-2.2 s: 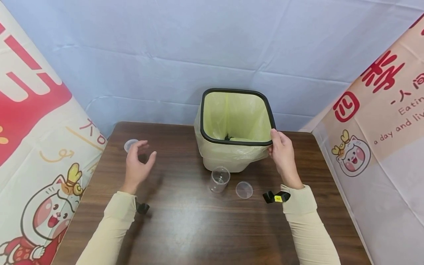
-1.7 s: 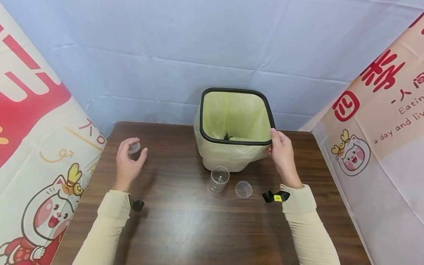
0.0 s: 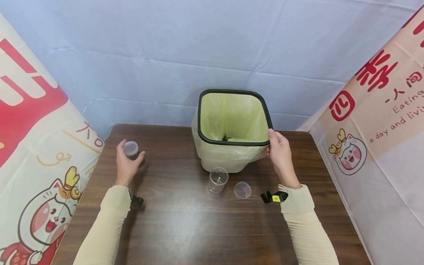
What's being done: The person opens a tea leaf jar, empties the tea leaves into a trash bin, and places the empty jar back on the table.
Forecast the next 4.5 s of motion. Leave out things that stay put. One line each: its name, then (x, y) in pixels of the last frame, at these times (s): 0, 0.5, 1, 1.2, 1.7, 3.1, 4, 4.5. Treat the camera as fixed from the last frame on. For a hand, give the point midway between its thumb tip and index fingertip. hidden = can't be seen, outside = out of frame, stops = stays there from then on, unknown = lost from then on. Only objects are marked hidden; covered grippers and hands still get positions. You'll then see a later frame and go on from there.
clear lidded jar of tea leaves: (132, 151) (131, 151) (131, 151) (131, 151) (134, 151) (139, 155) (141, 158) (150, 163)
left hand: (139, 146) (140, 149) (141, 151) (142, 153) (144, 153) (150, 158) (152, 160) (162, 167)
right hand: (272, 135) (272, 135) (272, 135) (273, 135) (272, 135) (275, 136) (285, 139) (286, 148)

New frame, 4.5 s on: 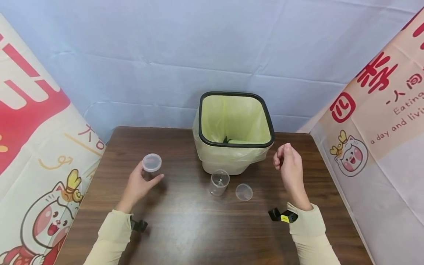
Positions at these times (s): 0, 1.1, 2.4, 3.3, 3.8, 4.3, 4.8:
clear lidded jar of tea leaves: (152, 165) (186, 183) (213, 200) (218, 200) stops
left hand: (163, 169) (196, 187) (220, 203) stops
right hand: (287, 150) (261, 178) (227, 193) (219, 197) stops

